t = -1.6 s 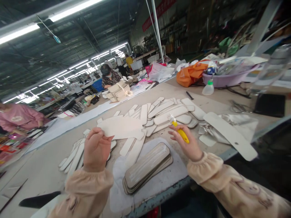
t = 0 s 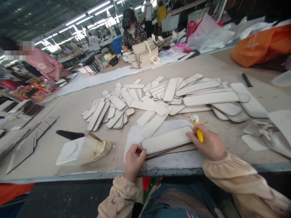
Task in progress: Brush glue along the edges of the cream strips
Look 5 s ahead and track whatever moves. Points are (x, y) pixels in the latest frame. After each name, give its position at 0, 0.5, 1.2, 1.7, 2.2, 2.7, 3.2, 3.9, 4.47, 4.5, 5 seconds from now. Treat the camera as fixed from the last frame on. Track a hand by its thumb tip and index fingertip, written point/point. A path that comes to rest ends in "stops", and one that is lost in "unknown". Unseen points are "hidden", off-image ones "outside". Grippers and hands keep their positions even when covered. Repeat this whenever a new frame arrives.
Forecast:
yellow-handled glue brush: (198, 130) (198, 130) (200, 126) (178, 138) (203, 129) (206, 129) (216, 138) (247, 138) (260, 131) (258, 131) outside
thin cream strip: (166, 139) (166, 140) (161, 142) (159, 142) (161, 142) (163, 138) (165, 131) (178, 124) (185, 115) (184, 116) (185, 101)
dark-edged beige backing strip: (167, 142) (167, 142) (167, 142) (167, 142) (167, 142) (169, 141) (175, 136) (187, 128) (191, 117) (191, 118) (188, 101)
left hand: (143, 150)/(142, 152) (144, 147)/(143, 141) (147, 148)/(142, 143) (149, 148)/(142, 144) (146, 148)/(140, 145) (146, 144)/(140, 142) (155, 114)/(148, 111) (173, 101)/(176, 99) (185, 91)/(184, 92) (189, 93)/(187, 94) (202, 90)/(197, 89)
right hand: (189, 133)/(194, 131) (189, 133)/(194, 132) (190, 133)/(191, 132) (172, 151)/(175, 144) (193, 133)/(198, 130) (196, 134)/(201, 131) (204, 145)/(213, 142) (230, 141)/(237, 140) (241, 132)/(252, 133) (240, 132)/(251, 133) (273, 124)/(283, 124)

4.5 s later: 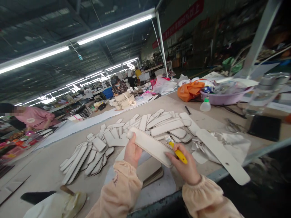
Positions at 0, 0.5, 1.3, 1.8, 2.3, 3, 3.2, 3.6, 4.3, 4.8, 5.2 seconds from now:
yellow-handled glue brush: (176, 150) (188, 143) (178, 149) (142, 173) (135, 173) (126, 200) (121, 195) (147, 173) (127, 183) (163, 161) (143, 182)
thin cream strip: (151, 147) (153, 133) (155, 120) stops
dark-edged beige backing strip: (151, 148) (153, 133) (155, 121) stops
left hand: (138, 133)/(139, 132) (153, 126)/(151, 125) (131, 139)/(131, 138) (115, 201)/(117, 196) (115, 201)/(118, 197) stops
right hand: (168, 153)/(175, 152) (179, 144)/(183, 143) (173, 151)/(172, 149) (139, 172)/(139, 175) (134, 168)/(135, 174) (124, 199)/(126, 204) (117, 194)/(118, 199) (142, 171)/(145, 175) (126, 180)/(127, 185) (158, 159)/(160, 163) (141, 179)/(141, 184)

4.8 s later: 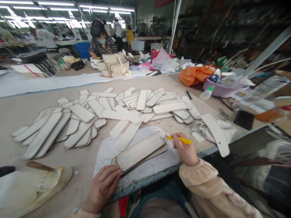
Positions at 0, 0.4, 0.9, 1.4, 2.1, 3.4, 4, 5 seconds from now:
yellow-handled glue brush: (177, 139) (157, 158) (155, 158) (193, 137) (206, 134) (187, 135) (170, 135) (169, 134)
thin cream strip with a small hole: (128, 114) (128, 114) (128, 114) (128, 114) (129, 114) (150, 145) (143, 149) (144, 148)
left hand: (119, 174)/(122, 172) (119, 174)/(124, 172) (119, 174)/(124, 172) (118, 146)/(116, 145) (140, 123)/(138, 121) (123, 156)/(120, 158) (120, 162)/(118, 166) (121, 162)/(117, 158)
right hand: (173, 136)/(172, 140) (157, 154)/(154, 159) (154, 156)/(151, 161) (192, 134)/(186, 138) (204, 131)/(197, 133) (179, 136)/(183, 137) (163, 138)/(166, 137) (161, 138)/(166, 136)

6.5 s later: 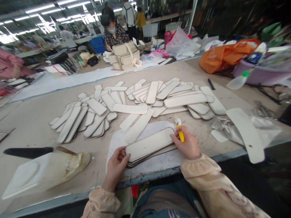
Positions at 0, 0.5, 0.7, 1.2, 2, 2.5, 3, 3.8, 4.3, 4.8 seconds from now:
yellow-handled glue brush: (180, 130) (181, 130) (179, 131) (183, 131) (173, 138) (180, 132) (185, 132) (237, 109) (245, 106) (249, 105)
thin cream strip with a small hole: (151, 144) (149, 144) (148, 143) (154, 141) (145, 144) (146, 143) (149, 140) (160, 119) (165, 114) (160, 91)
dark-edged beige backing strip: (151, 147) (151, 147) (151, 147) (151, 147) (151, 147) (151, 147) (152, 147) (166, 121) (169, 114) (160, 92)
left hand: (130, 154)/(126, 148) (130, 154)/(127, 149) (130, 154)/(127, 149) (129, 156)/(127, 150) (132, 155)/(127, 147) (130, 156)/(125, 147) (127, 159)/(123, 154) (146, 128)/(147, 126) (162, 107)/(162, 105) (158, 80)/(154, 80)
right hand: (173, 135)/(176, 132) (174, 135)/(176, 132) (173, 135)/(176, 133) (173, 135)/(177, 132) (168, 146)/(169, 143) (174, 136)/(176, 133) (175, 137)/(181, 133) (221, 111)/(227, 108) (233, 106)/(237, 105) (237, 107)/(240, 105)

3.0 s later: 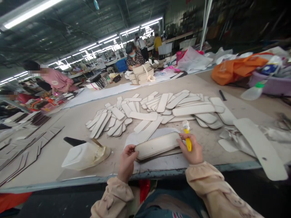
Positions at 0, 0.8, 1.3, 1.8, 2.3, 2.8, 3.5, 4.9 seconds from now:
yellow-handled glue brush: (187, 136) (226, 117) (238, 115) (240, 115) (201, 130) (154, 146) (180, 144) (159, 147)
thin cream strip with a small hole: (158, 145) (168, 126) (174, 122) (169, 102) stops
dark-edged beige backing strip: (158, 147) (172, 127) (176, 122) (169, 103) stops
left hand: (138, 152)/(135, 148) (153, 128)/(153, 127) (167, 114)/(167, 113) (165, 94)/(163, 93) (138, 161)/(138, 157) (138, 162)/(140, 160) stops
right hand: (178, 140)/(184, 137) (211, 118)/(219, 116) (226, 115)/(232, 114) (228, 116)/(232, 115) (199, 131)/(193, 129) (152, 141)/(151, 146) (176, 142)/(177, 141) (158, 143)/(158, 146)

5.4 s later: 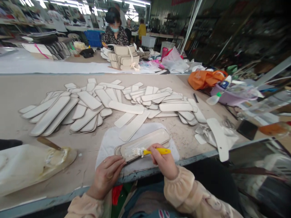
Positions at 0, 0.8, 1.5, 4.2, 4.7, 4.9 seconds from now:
yellow-handled glue brush: (153, 151) (171, 137) (186, 140) (255, 157) (235, 153) (223, 149)
right hand: (151, 147)/(149, 152) (169, 134)/(167, 137) (182, 136)/(179, 139) (249, 154)/(235, 147) (235, 150)/(229, 146) (223, 147)/(217, 142)

